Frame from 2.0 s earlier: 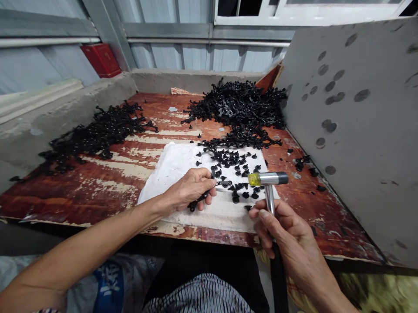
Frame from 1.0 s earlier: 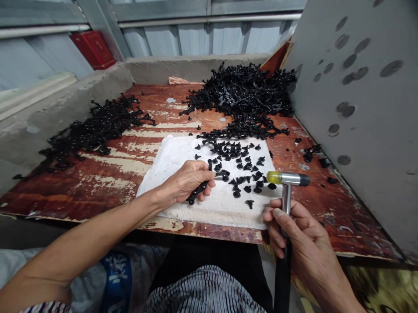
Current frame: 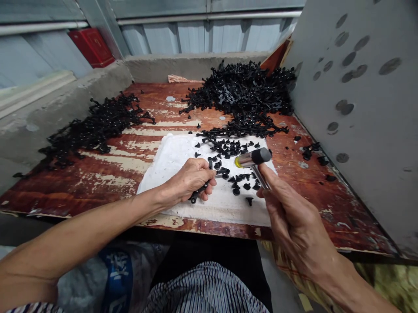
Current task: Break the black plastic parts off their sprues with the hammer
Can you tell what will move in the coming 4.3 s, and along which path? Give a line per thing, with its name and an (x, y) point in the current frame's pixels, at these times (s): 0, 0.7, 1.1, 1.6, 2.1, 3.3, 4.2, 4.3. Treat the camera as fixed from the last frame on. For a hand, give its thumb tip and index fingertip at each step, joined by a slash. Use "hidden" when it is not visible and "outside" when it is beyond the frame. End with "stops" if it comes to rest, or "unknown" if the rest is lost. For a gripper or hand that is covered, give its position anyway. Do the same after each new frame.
yellow-tipped mallet hammer: (269, 193) (262, 194) (267, 198) (272, 203) (269, 198) (255, 189) (272, 202) (272, 202)
branched black plastic sprue: (207, 182) (205, 182) (207, 182) (207, 183) (207, 183) (205, 183) (209, 173) (209, 174)
right hand: (266, 198)/(254, 164) (256, 193)/(247, 164) unknown

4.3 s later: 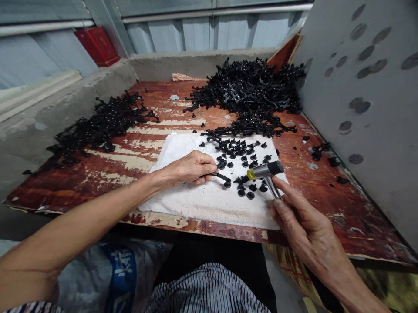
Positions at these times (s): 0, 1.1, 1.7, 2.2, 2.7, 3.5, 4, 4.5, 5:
yellow-tipped mallet hammer: (281, 205) (269, 191) (254, 169) (255, 174) (252, 182) (259, 196) (284, 206) stops
branched black plastic sprue: (214, 174) (212, 173) (209, 173) (209, 174) (224, 189) (220, 180) (219, 175) stops
left hand: (216, 169)/(214, 176) (216, 172)/(210, 176) (213, 172)/(206, 176) (213, 173)/(205, 177) (226, 181)/(218, 189) (228, 166)/(226, 174) (223, 164)/(221, 172) stops
right hand: (275, 202)/(270, 177) (267, 190)/(253, 163) (257, 173)/(238, 148) (254, 179)/(237, 152) (232, 177)/(242, 179) (239, 185)/(245, 190) (270, 191)/(271, 198) stops

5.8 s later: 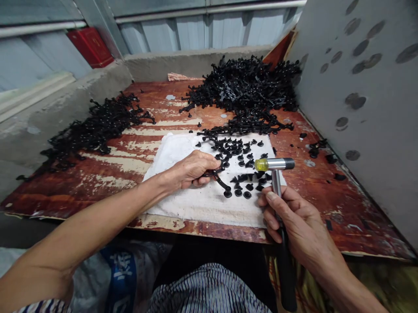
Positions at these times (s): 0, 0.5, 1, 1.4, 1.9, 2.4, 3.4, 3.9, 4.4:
yellow-tipped mallet hammer: (278, 205) (278, 205) (278, 204) (277, 203) (253, 174) (270, 163) (252, 183) (242, 184) (248, 179)
branched black plastic sprue: (216, 175) (216, 175) (216, 175) (216, 176) (214, 175) (213, 174) (220, 200) (206, 180) (195, 167)
left hand: (220, 163)/(218, 170) (221, 164)/(218, 172) (221, 164)/(218, 171) (221, 164)/(218, 172) (222, 166)/(216, 171) (221, 166)/(214, 171) (233, 193)/(219, 202) (219, 179)/(210, 182) (201, 163)/(198, 166)
right hand: (265, 192)/(263, 196) (265, 193)/(263, 196) (264, 192)/(263, 196) (266, 192)/(262, 196) (257, 176)/(240, 150) (264, 166)/(250, 134) (232, 176)/(244, 181) (229, 174)/(232, 183) (245, 180)/(236, 176)

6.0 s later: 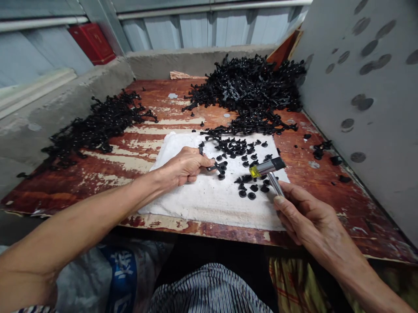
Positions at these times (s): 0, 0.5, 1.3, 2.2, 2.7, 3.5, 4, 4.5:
yellow-tipped mallet hammer: hidden (265, 177) (254, 172) (309, 191) (310, 183) (316, 191) (316, 193) (298, 207)
branched black plastic sprue: (209, 165) (208, 163) (207, 164) (182, 156) hidden hidden hidden hidden
branched black plastic sprue: hidden hidden hidden hidden hidden (211, 106) (171, 108) (233, 187)
branched black plastic sprue: hidden hidden hidden hidden hidden (219, 122) (190, 135) (189, 136)
left hand: (213, 163)/(208, 160) (213, 161)/(208, 158) (216, 164)/(209, 158) (175, 159)/(180, 161) (149, 107)/(141, 94) (210, 105)/(205, 104) (174, 111)/(169, 110) (230, 190)/(226, 195)

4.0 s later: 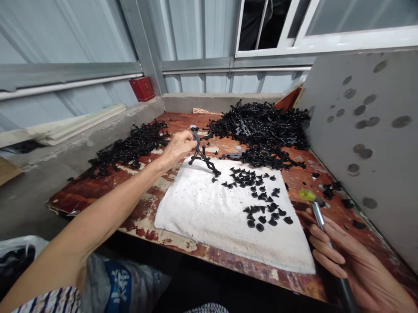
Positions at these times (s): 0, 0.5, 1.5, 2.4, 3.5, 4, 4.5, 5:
yellow-tipped mallet hammer: (324, 233) (303, 242) (256, 218) (287, 237) (279, 224) (253, 197) stops
branched black plastic sprue: (197, 142) (243, 215) (236, 222) (217, 191) (218, 192) (216, 190) (216, 190) (199, 191)
left hand: (199, 144)/(195, 143) (241, 217)/(236, 221) (248, 229)/(242, 236) (229, 183)/(221, 193) (227, 184)/(218, 189) (226, 186)/(220, 188) (226, 186)/(218, 190) (214, 185)/(202, 191)
right hand: (317, 223)/(315, 222) (289, 231)/(283, 233) (243, 201)/(245, 208) (276, 223)/(278, 224) (269, 217)/(264, 204) (254, 197)/(240, 173) (256, 197)/(242, 176) (250, 197)/(235, 177)

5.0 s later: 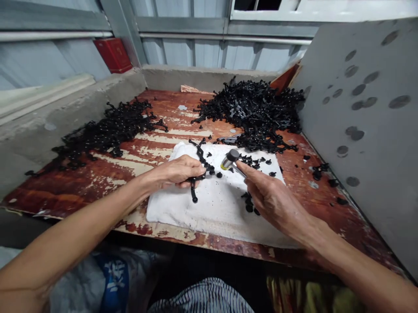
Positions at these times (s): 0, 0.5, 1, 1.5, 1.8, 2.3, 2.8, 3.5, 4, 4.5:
yellow-tipped mallet hammer: (251, 183) (239, 193) (238, 195) (247, 206) (260, 209) (255, 213) (254, 213) (251, 185) (245, 183) hidden
branched black plastic sprue: (195, 180) (205, 205) (210, 191) (205, 177) stops
left hand: (210, 172)/(198, 179) (218, 200)/(211, 207) (217, 183)/(211, 187) (213, 173)/(208, 176) (212, 170)/(208, 172) stops
right hand: (249, 183)/(233, 162) (221, 186)/(225, 187) (224, 185)/(230, 187) (232, 191)/(232, 197) (248, 198)/(241, 199) (246, 203)/(237, 203) (247, 203)/(237, 205) (249, 187)/(235, 162) (249, 185)/(232, 162) unknown

